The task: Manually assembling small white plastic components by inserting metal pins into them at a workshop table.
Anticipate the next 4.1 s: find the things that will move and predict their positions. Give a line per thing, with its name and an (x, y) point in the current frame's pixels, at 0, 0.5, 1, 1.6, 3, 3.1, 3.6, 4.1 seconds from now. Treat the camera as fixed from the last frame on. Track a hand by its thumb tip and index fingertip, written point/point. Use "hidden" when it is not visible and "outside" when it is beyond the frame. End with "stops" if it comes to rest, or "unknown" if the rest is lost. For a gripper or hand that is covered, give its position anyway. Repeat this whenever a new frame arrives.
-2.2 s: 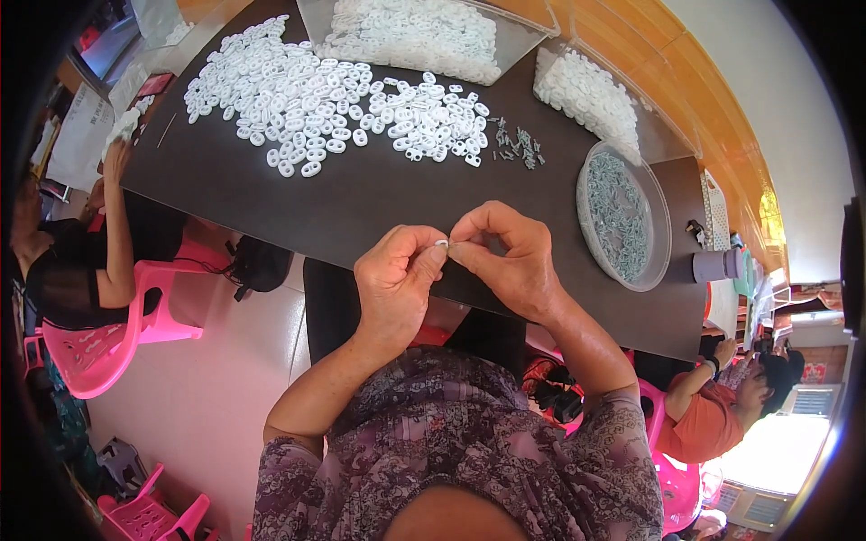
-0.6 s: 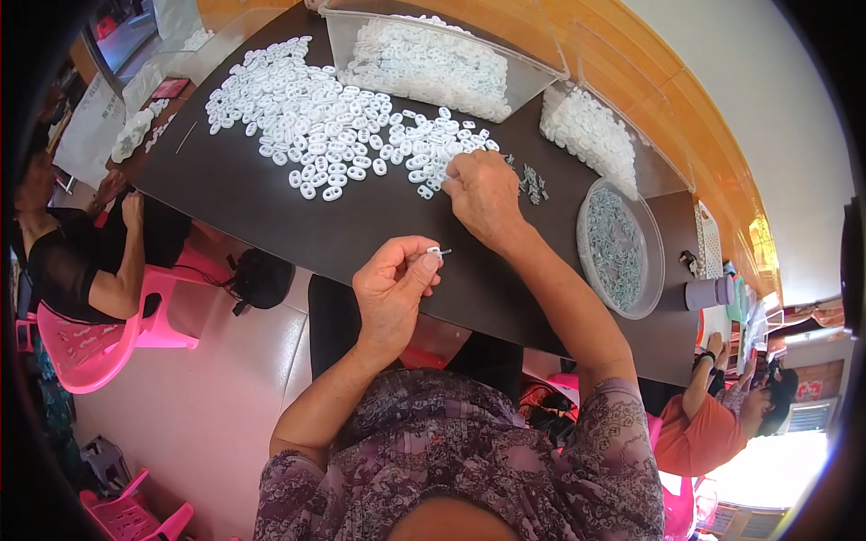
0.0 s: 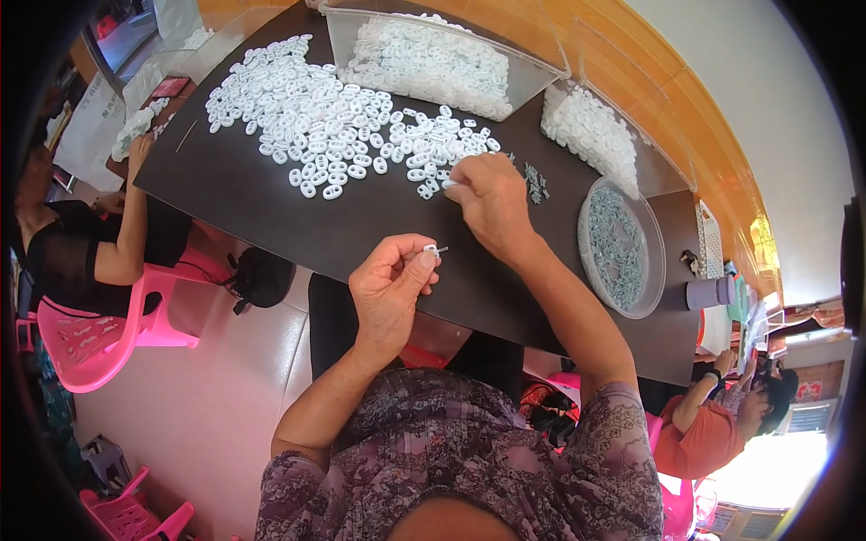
small white plastic buckle piece: (430, 250) (434, 251) (442, 262) (439, 262) (439, 259) (440, 261) (455, 268) (457, 276)
white oval two-hole plastic shell: (451, 183) (467, 238) (464, 248) (457, 250) (449, 255) (448, 257) (454, 258) (461, 266)
left hand: (430, 254)/(432, 245) (436, 257)/(438, 241) (447, 268)/(447, 252) (445, 268)/(446, 255) (446, 264)/(443, 244) (447, 265)/(444, 244) (444, 258)/(445, 240) (446, 266)/(450, 250)
right hand: (454, 184)/(460, 178) (475, 240)/(468, 226) (473, 249)/(463, 234) (467, 252)/(457, 238) (461, 259)/(454, 248) (462, 259)/(456, 251) (456, 278)/(457, 250) (461, 288)/(465, 258)

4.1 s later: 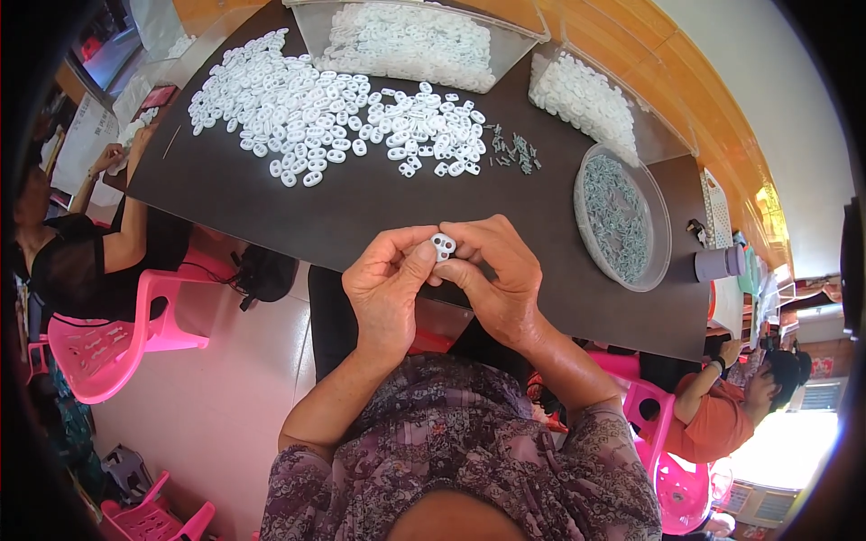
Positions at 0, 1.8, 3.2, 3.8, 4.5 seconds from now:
small white plastic buckle piece: (442, 254) (431, 268) hidden hidden hidden
white oval two-hole plastic shell: (442, 243) (428, 257) hidden hidden hidden
small white plastic buckle piece: (407, 169) (407, 169) (407, 169) (415, 162) (429, 226)
left hand: (429, 245)/(433, 228) (412, 263)/(418, 248) (398, 174)/(401, 167) (398, 180)/(399, 175) (431, 230)/(426, 228)
right hand: (448, 266)/(449, 235) (430, 272)/(436, 244) (635, 61)/(640, 53) (598, 74)/(600, 69) (511, 178)/(510, 170)

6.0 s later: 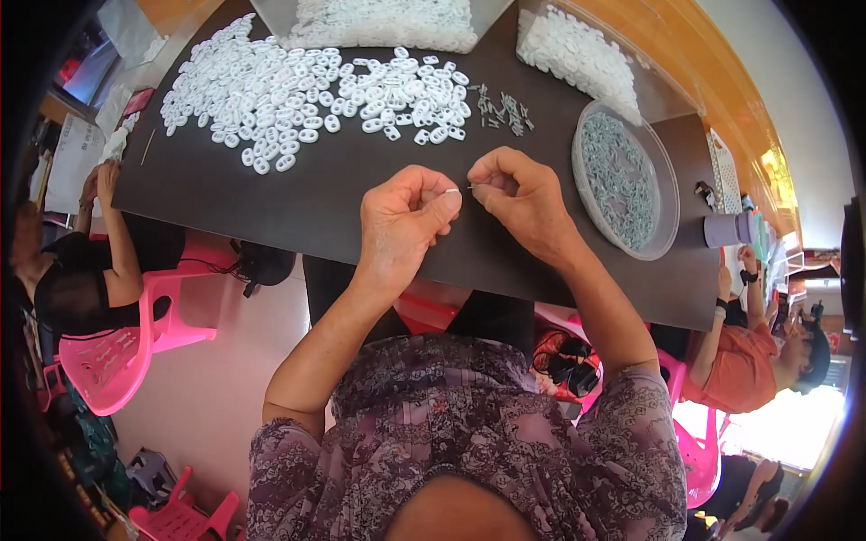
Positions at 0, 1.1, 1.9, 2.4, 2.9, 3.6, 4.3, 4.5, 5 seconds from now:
small gray metal pin: (470, 187) (471, 197) (469, 197) (469, 195) (467, 196) (461, 192) (454, 189) stops
left hand: (459, 194)/(455, 197) (465, 191)/(464, 187) (462, 192)/(463, 192) (461, 190)/(462, 192) (460, 194)/(457, 197) (452, 194)/(450, 197) (446, 186)/(449, 186) (446, 189)/(448, 190) (441, 187)/(444, 179)
right hand: (482, 186)/(481, 177) (478, 200)/(480, 175) (478, 201)/(482, 177) (477, 198)/(480, 178) (475, 199)/(478, 180) (470, 195)/(472, 183) (463, 194)/(461, 182) stops

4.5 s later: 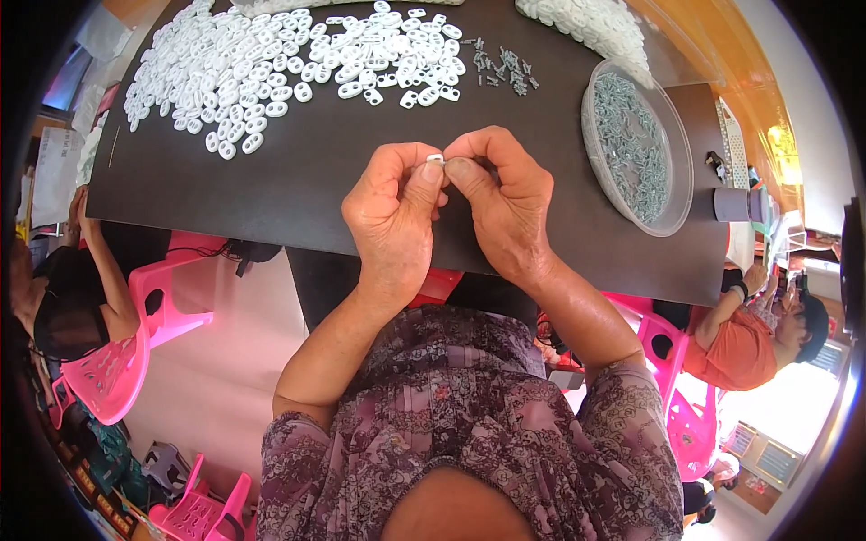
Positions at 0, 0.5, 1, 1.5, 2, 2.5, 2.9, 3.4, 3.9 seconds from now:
small white plastic buckle piece: (434, 160) (431, 156) (431, 159) (397, 164) (391, 175) (409, 174) (409, 183) (414, 192) (426, 195)
small gray metal pin: (447, 160) (444, 160) (430, 161) (414, 161) (409, 170) (426, 171) (426, 178) (430, 185) (437, 193)
white oval two-hole plastic shell: (429, 96) (429, 96) (429, 96) (429, 96) (444, 122) (460, 150) (454, 172) (446, 178) (447, 184)
left hand: (438, 160)/(441, 161) (433, 159)/(436, 149) (434, 162)/(438, 156) (395, 171)/(396, 157) (397, 179)/(398, 164) (409, 181)/(408, 157) (411, 186)/(413, 166) (414, 196)/(419, 176) (424, 197)/(431, 185)
right hand: (456, 163)/(455, 157) (458, 164)/(454, 152) (453, 160)/(452, 160) (453, 100)/(436, 89) (451, 129)/(436, 120) (475, 150)/(465, 134) (468, 172)/(458, 152) (458, 176)/(445, 159) (459, 164)/(449, 151)

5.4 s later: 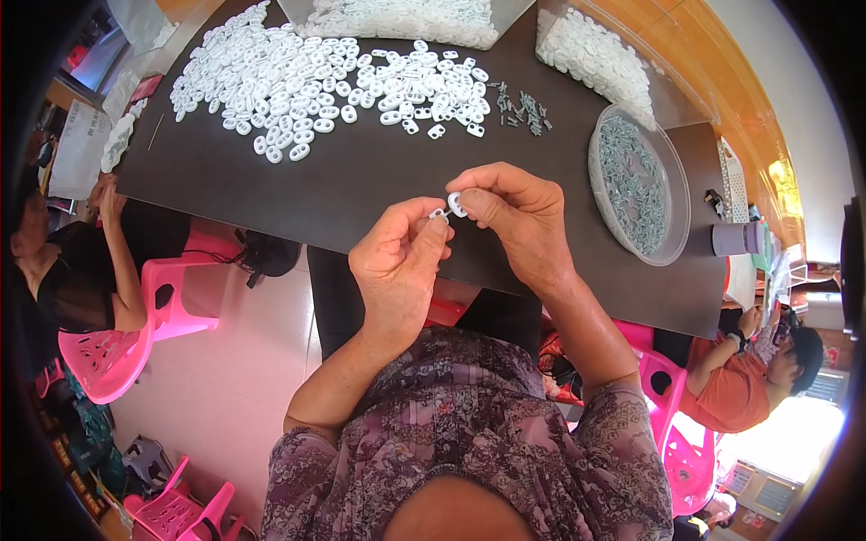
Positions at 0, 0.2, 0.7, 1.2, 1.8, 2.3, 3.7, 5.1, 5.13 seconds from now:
small white plastic buckle piece: (437, 215) (440, 215) (437, 211) (453, 215) (454, 215) (456, 226) (448, 229) (441, 245) (441, 245)
white oval two-hole plastic shell: (457, 204) (454, 207) (448, 206) (449, 206) (455, 205) (455, 212) (449, 219) (442, 237) (442, 237)
left hand: (440, 216)/(442, 204) (443, 218)/(444, 204) (444, 215)/(440, 191) (441, 212)/(443, 190) (440, 203)/(446, 187) (445, 218)/(447, 195) (435, 224)/(440, 199) (423, 241)/(430, 222) (423, 242)/(429, 223)
right hand: (465, 198)/(456, 188) (464, 199)/(452, 190) (461, 201)/(453, 193) (466, 203)/(456, 193) (462, 225)/(461, 193) (477, 215)/(463, 199) (454, 237)/(458, 203) (434, 247)/(452, 222) (436, 249)/(452, 222)

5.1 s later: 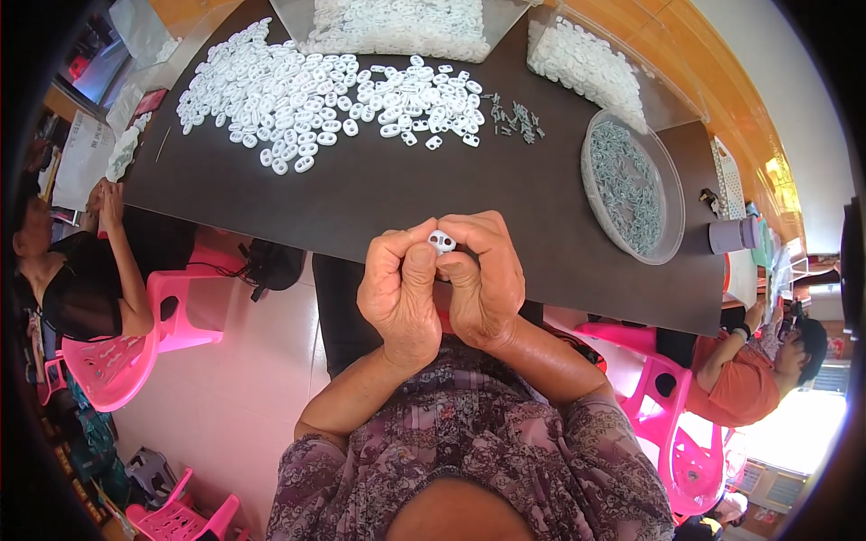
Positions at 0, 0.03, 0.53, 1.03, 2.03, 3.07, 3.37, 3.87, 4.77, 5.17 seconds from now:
small white plastic buckle piece: (440, 249) (440, 249) (438, 249) (510, 176) hidden hidden hidden hidden hidden hidden
white oval two-hole plastic shell: (441, 241) (441, 241) (438, 244) (512, 170) hidden hidden hidden hidden hidden hidden
small white plastic buckle piece: (434, 142) (434, 142) (434, 142) (434, 142) hidden (433, 190) (445, 202) (449, 217) (443, 219) (439, 220)
small gray metal pin: hidden hidden hidden hidden hidden hidden (457, 201) (461, 219) (454, 223) hidden
left hand: (423, 245)/(429, 227) (423, 246)/(428, 229) (424, 246)/(428, 235) (417, 186)/(420, 173) (438, 158)/(434, 151) (437, 194)/(435, 190) (445, 202)/(446, 200) (452, 218)/(451, 214) (445, 221)/(447, 217) (444, 224)/(441, 220)
right hand: (433, 251)/(450, 227) (435, 252)/(450, 226) (438, 249)/(447, 230) (530, 171)/(531, 159) (592, 50)/(594, 44) (496, 140)/(501, 139) (474, 199)/(470, 197) (473, 222)/(467, 217) (468, 220)/(460, 218) (460, 221)/(455, 225)

